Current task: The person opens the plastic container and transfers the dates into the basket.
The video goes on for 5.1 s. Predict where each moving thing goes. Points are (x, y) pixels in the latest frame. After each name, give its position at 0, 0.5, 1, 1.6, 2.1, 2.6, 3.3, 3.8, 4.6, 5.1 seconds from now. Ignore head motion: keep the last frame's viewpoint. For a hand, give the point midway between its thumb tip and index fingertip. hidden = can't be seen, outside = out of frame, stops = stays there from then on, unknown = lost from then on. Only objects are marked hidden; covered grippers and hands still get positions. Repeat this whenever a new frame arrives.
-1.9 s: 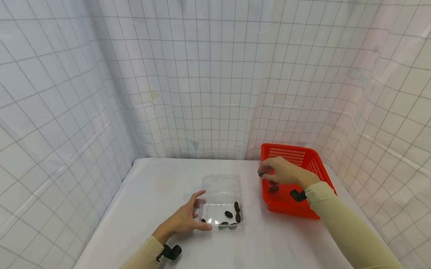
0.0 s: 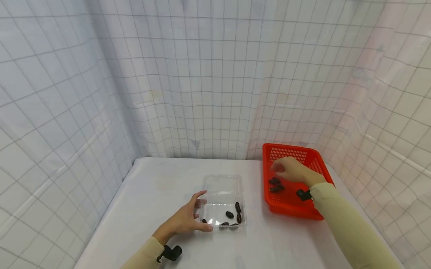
dark brown date: (225, 224) (225, 224) (225, 224) (225, 224) (225, 224) (225, 224) (220, 224) (218, 223) (214, 219) (214, 217)
right hand: (265, 173) (249, 179) (235, 192) (222, 207) (217, 222) (215, 226) (215, 224) (213, 224) (209, 219) (208, 218)

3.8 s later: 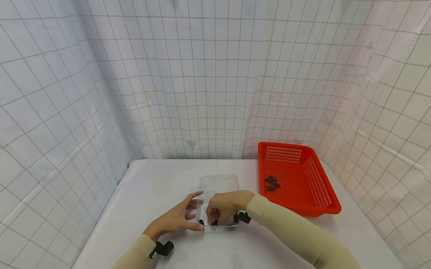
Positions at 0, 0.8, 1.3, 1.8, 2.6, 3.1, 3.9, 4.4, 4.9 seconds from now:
dark brown date: (215, 223) (210, 219) (210, 217) (212, 214) (231, 200) (245, 192) (260, 181) (268, 180) (269, 180)
right hand: (210, 224) (205, 220) (205, 218) (204, 215) (223, 203) (236, 195) (253, 184) (261, 182) (263, 183)

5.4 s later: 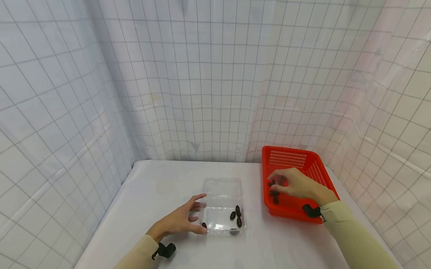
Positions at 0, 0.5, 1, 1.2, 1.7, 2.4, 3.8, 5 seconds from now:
dark brown date: (204, 225) (204, 225) (204, 225) (206, 226) (213, 226) (215, 223) (223, 215) (234, 208)
right hand: (263, 186) (234, 201) (207, 222) (204, 225) (207, 227) (209, 225) (215, 218) (225, 212)

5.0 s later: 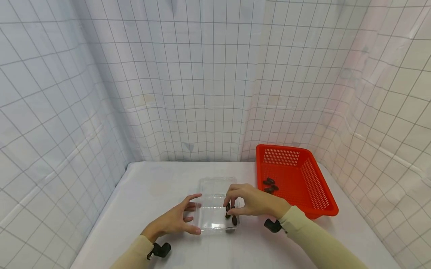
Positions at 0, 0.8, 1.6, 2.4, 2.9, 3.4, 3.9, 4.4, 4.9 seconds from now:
dark brown date: (228, 207) (244, 197) (259, 184) (271, 176) (276, 177) (278, 178) (278, 194) stops
right hand: (220, 211) (236, 199) (252, 186) (265, 178) (269, 179) (270, 180) (270, 180) (263, 181) (251, 186)

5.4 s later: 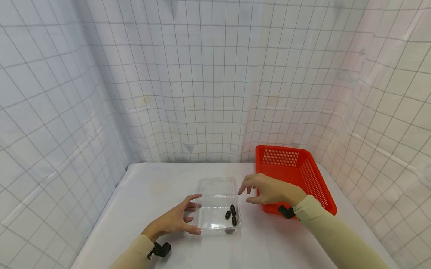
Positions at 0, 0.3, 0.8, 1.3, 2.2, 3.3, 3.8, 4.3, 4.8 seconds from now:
dark brown date: (228, 214) (228, 214) (228, 214) (228, 214) (219, 220) (218, 218) stops
right hand: (236, 199) (228, 206) (219, 213) (218, 218) (213, 222) (211, 220) stops

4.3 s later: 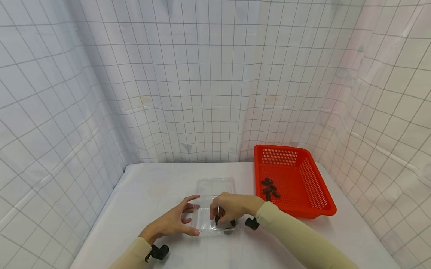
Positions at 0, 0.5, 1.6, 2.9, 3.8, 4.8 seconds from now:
dark brown date: (217, 220) (218, 217) (221, 208) (235, 196) (250, 185) (264, 180)
right hand: (209, 222) (209, 219) (213, 211) (227, 199) (241, 188) (256, 182)

